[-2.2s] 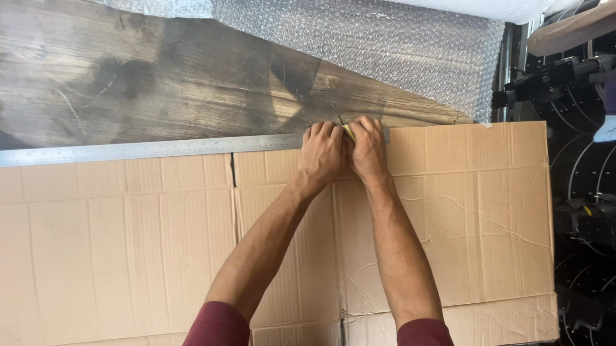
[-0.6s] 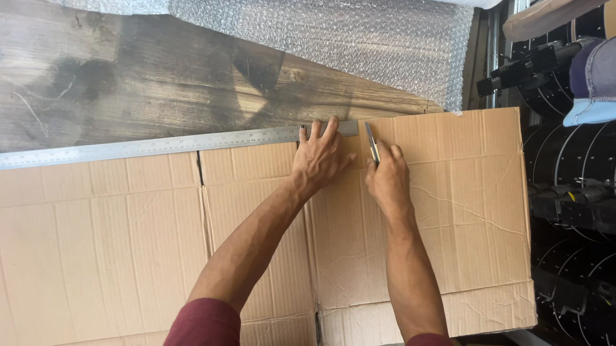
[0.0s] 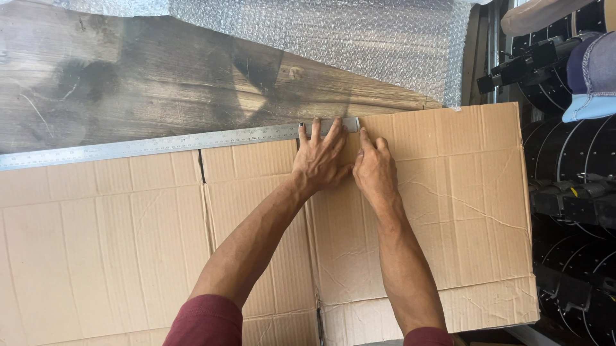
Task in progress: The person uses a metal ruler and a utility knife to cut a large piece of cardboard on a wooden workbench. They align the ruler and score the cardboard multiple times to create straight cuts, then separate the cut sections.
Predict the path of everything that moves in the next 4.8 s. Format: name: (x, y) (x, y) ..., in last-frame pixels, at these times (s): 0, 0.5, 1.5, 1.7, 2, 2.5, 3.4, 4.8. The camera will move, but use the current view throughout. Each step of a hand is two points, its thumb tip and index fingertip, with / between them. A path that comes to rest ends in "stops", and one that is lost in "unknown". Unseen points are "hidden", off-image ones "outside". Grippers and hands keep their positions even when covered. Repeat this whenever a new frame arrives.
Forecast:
long metal ruler: (168, 145) (162, 146) (155, 147) (154, 147) (157, 148) (149, 147) (150, 148) (120, 147)
yellow and black utility knife: (367, 154) (366, 156) (364, 157) (364, 156) (363, 158) (364, 159) (367, 167) (353, 142)
left hand: (351, 168)/(342, 133) (348, 181)/(344, 133) (351, 184)/(343, 132) (350, 184)/(343, 132) (351, 184)/(343, 132) (350, 183)/(343, 132) (354, 186)/(343, 133) (189, 146)/(177, 129)
right hand: (363, 154)/(361, 132) (364, 154)/(360, 132) (366, 158)/(360, 138) (366, 160)/(361, 139) (365, 163)/(361, 142) (365, 163)/(362, 140) (363, 168)/(364, 144) (339, 131)/(345, 128)

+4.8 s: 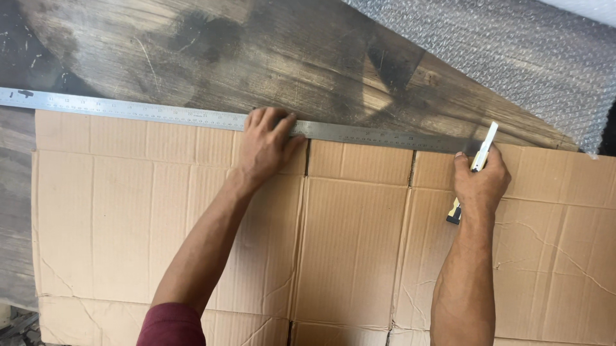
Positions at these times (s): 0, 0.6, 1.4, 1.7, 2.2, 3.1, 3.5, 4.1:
long metal ruler: (236, 122) (227, 122) (229, 108) (227, 108) (214, 122) (107, 95) (79, 102) (118, 109)
yellow and black utility knife: (475, 170) (474, 169) (475, 172) (475, 172) (478, 169) (409, 154) (369, 142) (360, 138)
left hand: (305, 136)/(296, 115) (299, 135)/(287, 116) (292, 121)/(273, 105) (291, 122)/(272, 104) (281, 141)/(265, 122) (212, 131)/(194, 102) (176, 124)/(153, 103) (287, 133)/(284, 122)
right hand: (462, 154)/(470, 152) (459, 153)/(469, 155) (453, 150)/(470, 165) (449, 151)/(469, 148) (448, 154)/(467, 147) (390, 160)/(402, 135) (349, 145)/(359, 126) (344, 141)/(354, 123)

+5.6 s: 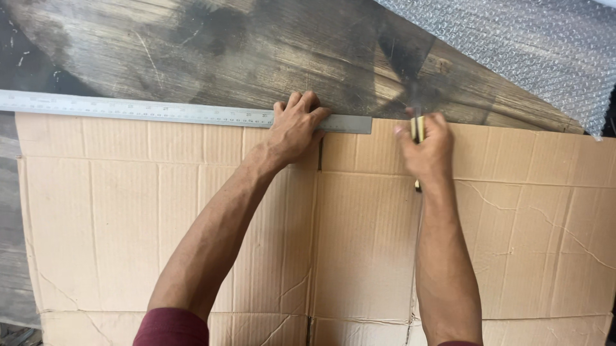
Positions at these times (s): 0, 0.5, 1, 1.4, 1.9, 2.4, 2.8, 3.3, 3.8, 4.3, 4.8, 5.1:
yellow and black utility knife: (418, 139) (389, 142) (379, 132) (383, 130) (382, 131) (383, 130) (382, 130) (381, 131) (381, 129) (382, 129) (382, 128) (387, 129)
left hand: (320, 136)/(325, 116) (318, 136)/(320, 119) (313, 136)/(322, 120) (313, 135)/(325, 122) (312, 132)/(326, 119) (312, 134)/(324, 124) (312, 133)/(323, 124) (308, 128)/(322, 125) (309, 130)/(324, 124) (311, 130)/(326, 123) (354, 131)/(357, 129) (357, 131)/(357, 130)
right hand: (397, 133)/(405, 119) (373, 141)/(379, 121) (367, 134)/(369, 116) (370, 133)/(369, 115) (367, 134)/(368, 115) (367, 132)/(368, 115) (368, 133)/(368, 115) (368, 134)/(367, 116) (368, 134)/(368, 117) (369, 134)/(368, 116) (368, 134)/(369, 117) (382, 134)/(382, 121)

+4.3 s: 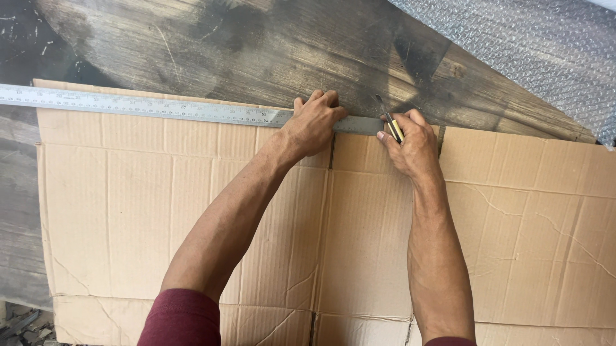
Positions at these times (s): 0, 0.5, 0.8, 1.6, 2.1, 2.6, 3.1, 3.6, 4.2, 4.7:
long metal ruler: (169, 109) (168, 110) (173, 108) (174, 110) (178, 112) (175, 112) (184, 111) (250, 131) (268, 124) (265, 115)
yellow and black utility knife: (396, 131) (396, 129) (401, 131) (386, 174) (388, 180) (393, 182) (424, 175) (456, 169) (495, 138) (484, 144)
left hand: (324, 129)/(340, 122) (368, 132)/(371, 130) (370, 132)/(370, 130) (365, 135)/(374, 129) (366, 136)/(374, 131) (368, 135)/(373, 131) (350, 134)/(345, 116) (435, 144)/(433, 139) (373, 142)/(374, 122) (361, 137)/(359, 123)
right hand: (382, 135)/(382, 117) (381, 135)/(383, 119) (395, 136)/(396, 123) (386, 159)/(385, 142) (388, 168)/(384, 153) (391, 174)/(392, 157) (416, 159)/(423, 147) (446, 152)/(458, 140) (488, 146)/(491, 144) (467, 147)/(479, 136)

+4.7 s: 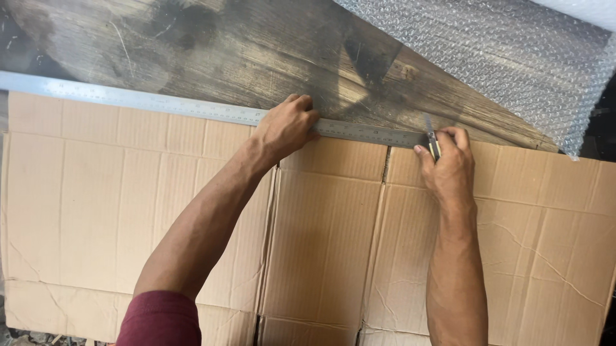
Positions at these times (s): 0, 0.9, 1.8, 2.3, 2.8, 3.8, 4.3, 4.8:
long metal ruler: (212, 111) (225, 114) (245, 117) stops
yellow and black utility knife: (434, 147) (406, 146) (387, 141) (385, 140) (374, 139) stops
left hand: (313, 137)/(311, 123) (300, 134)/(296, 122) (315, 140)/(308, 126) stops
right hand: (418, 150)/(430, 140) (393, 149)/(398, 131) (370, 142)/(381, 128) (378, 140)/(379, 127) (363, 140)/(366, 123) (360, 140)/(369, 136) (360, 140)/(365, 128) (361, 140)/(365, 129)

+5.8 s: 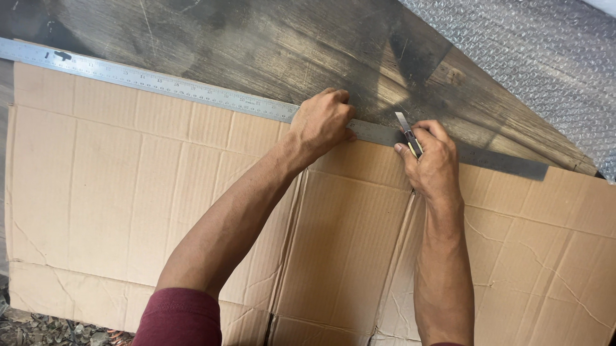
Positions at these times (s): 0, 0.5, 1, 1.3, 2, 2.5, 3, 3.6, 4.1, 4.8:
long metal ruler: (274, 110) (272, 108) (292, 112) (305, 115) (332, 123) (373, 134) (372, 135) (372, 133) (368, 131) (374, 140)
yellow and black utility knife: (413, 144) (417, 142) (494, 159) (504, 166) (514, 162) (566, 187) (554, 204) (540, 196) (544, 194) (541, 201)
left hand: (349, 137)/(345, 120) (368, 140)/(368, 129) (367, 138)/(365, 129) (368, 138)/(367, 127) (478, 190)/(486, 180) (506, 219)/(516, 173) (510, 234)/(527, 178) (508, 224)/(529, 179) (509, 230)/(526, 179) (504, 214)/(543, 186)
right hand: (399, 146)/(403, 132) (399, 145)/(409, 138) (481, 160)/(491, 154) (492, 165)/(500, 159) (493, 167)/(514, 155) (558, 193)/(567, 180) (549, 209)/(562, 186) (539, 204)/(539, 186) (544, 210)/(538, 191) (539, 220)/(535, 202)

